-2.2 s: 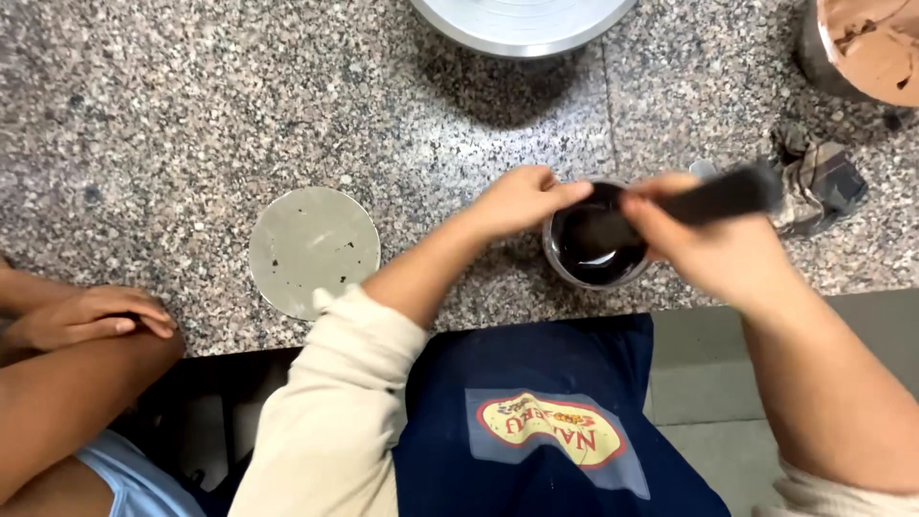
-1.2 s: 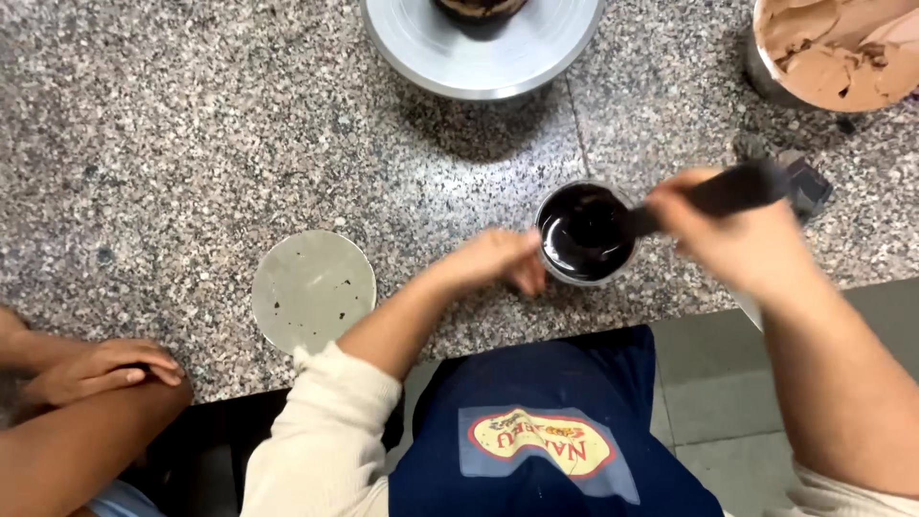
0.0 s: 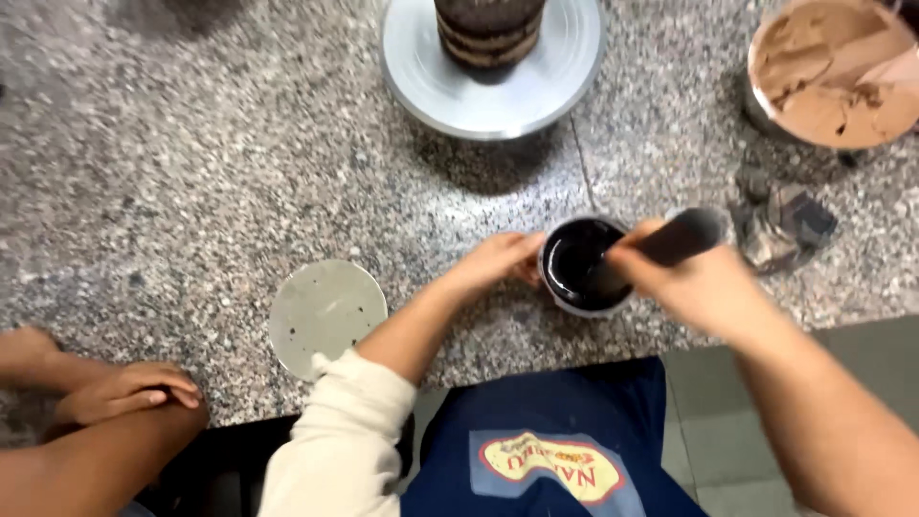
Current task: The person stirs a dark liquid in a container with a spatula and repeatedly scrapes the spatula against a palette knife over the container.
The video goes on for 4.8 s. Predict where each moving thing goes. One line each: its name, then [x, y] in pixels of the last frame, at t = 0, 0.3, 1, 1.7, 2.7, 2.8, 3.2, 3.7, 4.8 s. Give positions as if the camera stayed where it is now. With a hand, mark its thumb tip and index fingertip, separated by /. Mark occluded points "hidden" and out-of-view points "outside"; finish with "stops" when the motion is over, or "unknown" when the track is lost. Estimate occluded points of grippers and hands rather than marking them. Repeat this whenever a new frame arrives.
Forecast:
black-handled metal spatula: [646, 253] [676, 234] [671, 218] [658, 193] [620, 217] [657, 216] [669, 239] [692, 266] [667, 239]
clear plastic container of dark liquid: [589, 266] [586, 262] [591, 269] [594, 254] [583, 275] [582, 267] [584, 279] [585, 294] [592, 282]
left hand: [540, 232]/[550, 257] [542, 268]/[542, 296] [545, 256]/[541, 280] [553, 245]/[548, 263] [557, 238]/[543, 253] [545, 269]/[540, 286] [543, 277]/[539, 299] [527, 268]/[521, 297] [552, 329]/[550, 343]
right hand: [616, 260]/[618, 258] [651, 226]/[650, 230] [653, 205]/[659, 199] [643, 179]/[653, 172] [598, 211]/[603, 209] [642, 193]/[656, 194] [647, 222]/[650, 229] [673, 284]/[652, 264] [661, 257]/[638, 246]

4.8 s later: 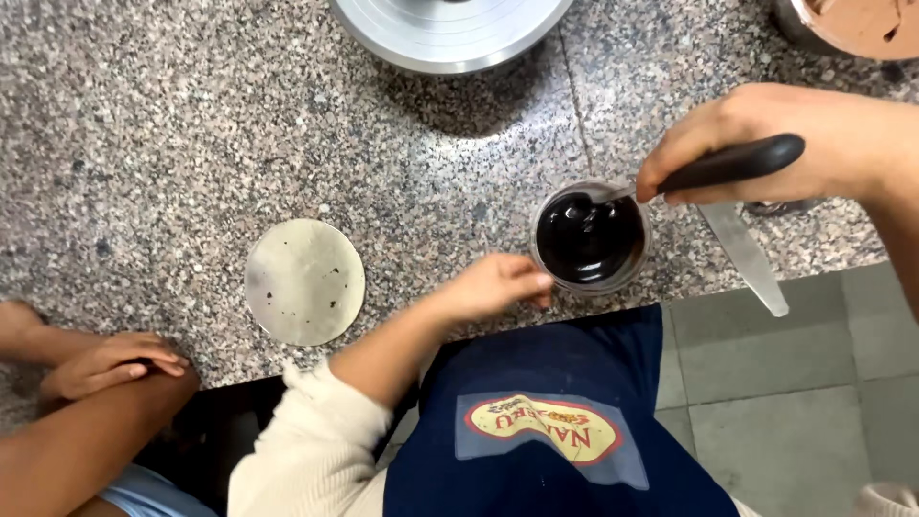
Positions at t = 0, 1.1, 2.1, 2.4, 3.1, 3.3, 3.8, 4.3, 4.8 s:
black-handled metal spatula: [681, 180] [693, 184] [711, 186] [709, 191] [700, 189] [709, 191] [646, 186] [653, 210] [624, 204]
clear plastic container of dark liquid: [590, 237] [598, 237] [605, 240] [607, 235] [605, 239] [608, 248] [566, 225] [553, 226] [556, 219]
left hand: [550, 279]/[548, 290] [558, 276]/[550, 285] [581, 197]/[561, 212] [556, 204]/[541, 224] [608, 177]/[587, 189] [579, 207]/[554, 221] [508, 350]/[524, 323] [520, 268]/[499, 192] [526, 255]/[507, 194]
right hand: [672, 201]/[646, 188] [689, 207]/[655, 192] [709, 210]/[678, 189] [704, 214]/[673, 191] [692, 211]/[663, 190] [702, 210]/[672, 190] [627, 201]/[621, 178] [650, 188]/[630, 191] [620, 201]/[604, 209]

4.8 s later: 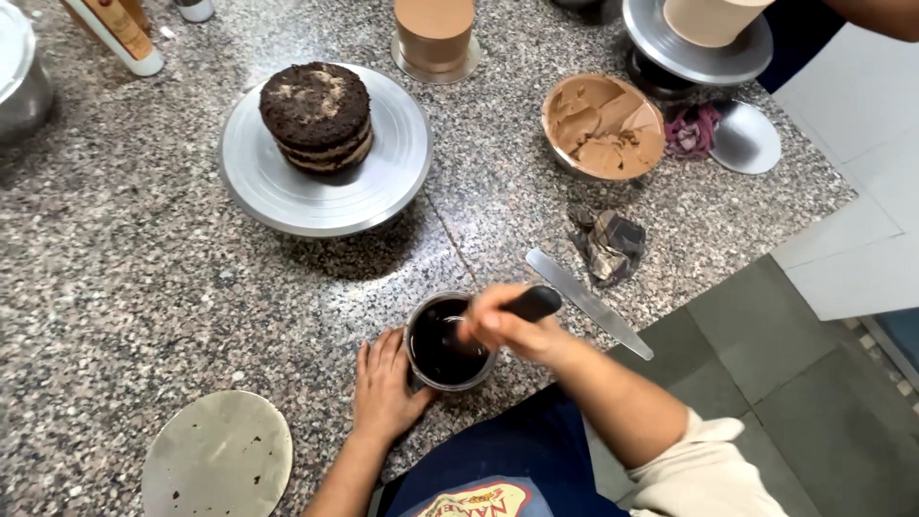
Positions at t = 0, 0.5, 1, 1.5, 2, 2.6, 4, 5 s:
black-handled metal spatula: [495, 317] [508, 294] [519, 326] [506, 303] [525, 308] [525, 312] [501, 308] [509, 324]
right hand: [492, 316]/[484, 325] [512, 279]/[503, 285] [517, 300]/[513, 304] [502, 296]/[503, 305] [513, 289]/[511, 293] [513, 291]/[510, 292] [498, 304]/[500, 312] [504, 323]/[503, 324]

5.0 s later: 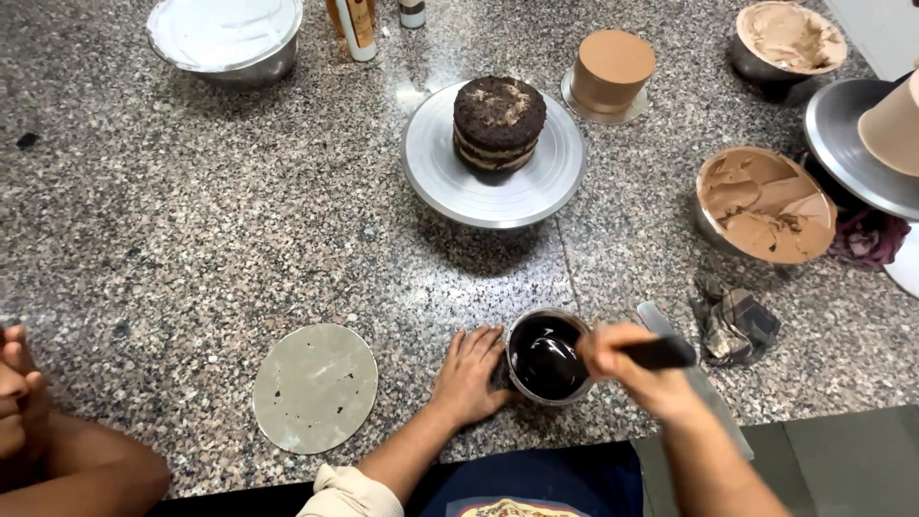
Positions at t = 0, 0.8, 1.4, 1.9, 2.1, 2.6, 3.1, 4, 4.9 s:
black-handled metal spatula: [612, 356] [629, 332] [636, 342] [616, 346] [631, 330] [624, 359] [628, 335] [632, 326] [634, 328]
right hand: [608, 353]/[605, 355] [617, 315]/[614, 319] [629, 321]/[624, 321] [611, 334]/[606, 334] [626, 315]/[625, 314] [619, 344]/[616, 347] [627, 321]/[625, 318] [633, 312]/[632, 310] [628, 318]/[625, 321]

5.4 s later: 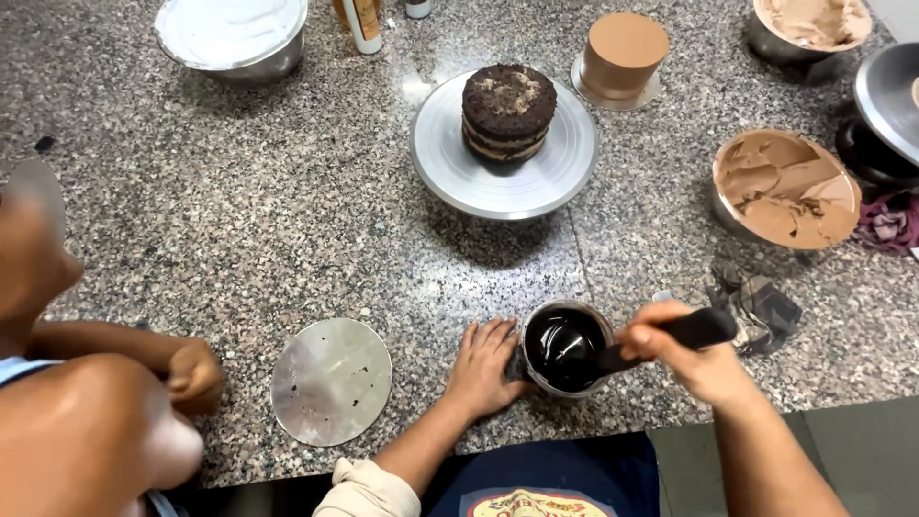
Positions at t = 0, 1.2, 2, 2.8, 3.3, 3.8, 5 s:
black-handled metal spatula: [646, 346] [643, 342] [653, 318] [642, 345] [650, 307] [648, 347] [641, 346]
right hand: [643, 325]/[638, 327] [636, 325]/[631, 325] [648, 300]/[646, 298] [641, 326]/[635, 324] [639, 292]/[634, 291] [646, 326]/[640, 331] [641, 335]/[634, 332]

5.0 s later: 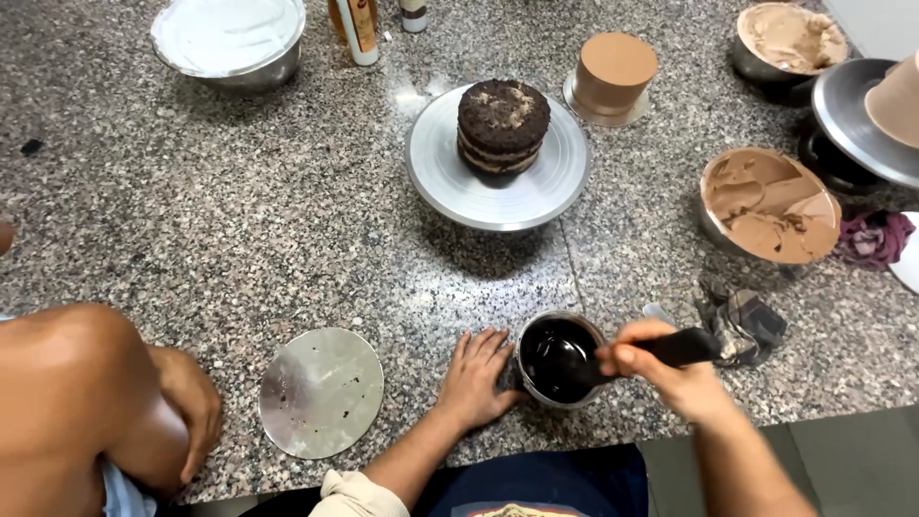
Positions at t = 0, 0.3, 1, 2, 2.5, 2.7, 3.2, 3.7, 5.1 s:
black-handled metal spatula: [629, 358] [626, 355] [641, 354] [648, 340] [627, 347] [646, 328] [632, 362] [643, 330] [637, 359]
right hand: [629, 346]/[622, 343] [623, 344]/[617, 344] [636, 330]/[631, 332] [639, 315]/[636, 313] [623, 334]/[619, 334] [642, 311]/[638, 310] [624, 352]/[619, 352] [637, 319]/[632, 316] [636, 336]/[628, 332]

